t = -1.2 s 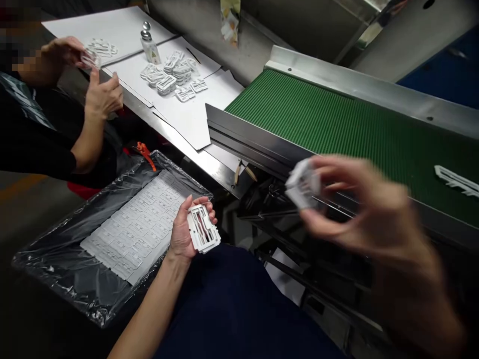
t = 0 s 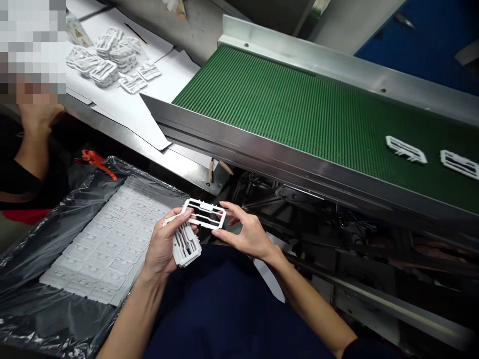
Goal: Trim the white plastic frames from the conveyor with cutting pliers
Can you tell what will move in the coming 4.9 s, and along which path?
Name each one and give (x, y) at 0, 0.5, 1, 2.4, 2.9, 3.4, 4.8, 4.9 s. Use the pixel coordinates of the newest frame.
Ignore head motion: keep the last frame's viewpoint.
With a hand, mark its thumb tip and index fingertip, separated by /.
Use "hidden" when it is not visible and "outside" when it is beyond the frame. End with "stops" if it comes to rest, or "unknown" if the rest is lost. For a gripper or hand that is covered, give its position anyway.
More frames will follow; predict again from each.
stack of white plastic frames: (185, 243) (185, 246) (173, 244) (159, 260) (171, 250) (176, 248) (182, 255) (180, 254)
single white plastic frame: (204, 214) (205, 216) (208, 221) (180, 267) (183, 266) (185, 266) (193, 271) (192, 271)
cutting pliers with beige handles: (217, 168) (217, 168) (217, 168) (217, 168) (213, 166) (217, 208) (222, 246) (221, 245)
left hand: (192, 213)/(192, 210) (192, 214)/(191, 213) (189, 216)/(187, 219) (176, 249)/(177, 258) (180, 244)/(181, 252) (188, 243)/(188, 251) (196, 249)/(194, 259) (194, 248)/(192, 257)
right hand: (217, 235)/(220, 203) (217, 234)/(217, 206) (212, 236)/(209, 211) (205, 195)/(208, 188) (204, 177)/(221, 165) (224, 215)/(216, 209) (237, 249)/(224, 240) (237, 249)/(225, 241)

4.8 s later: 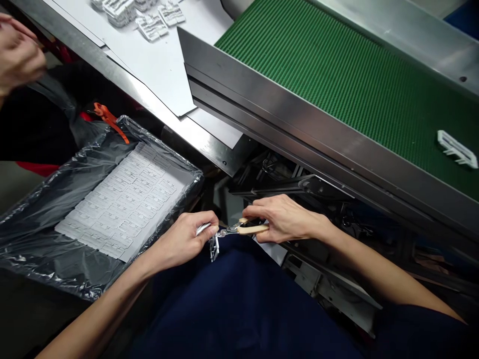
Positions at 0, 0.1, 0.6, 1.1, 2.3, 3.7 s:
stack of white plastic frames: (203, 229) (201, 228) (193, 241) (192, 235) (198, 240) (196, 217)
single white plastic frame: (214, 246) (213, 246) (215, 244) (207, 229) (211, 234) (228, 207)
cutting pliers with beige handles: (243, 226) (242, 226) (229, 222) (247, 219) (250, 223) (253, 198)
left hand: (218, 226)/(214, 235) (216, 224)/(213, 233) (222, 227)/(224, 224) (205, 209)/(220, 210) (211, 216)/(225, 216) (219, 196)/(215, 195)
right hand: (259, 233)/(246, 221) (258, 233)/(246, 222) (215, 246)/(224, 223) (244, 234)/(245, 214) (255, 233)/(250, 220) (247, 209)/(242, 209)

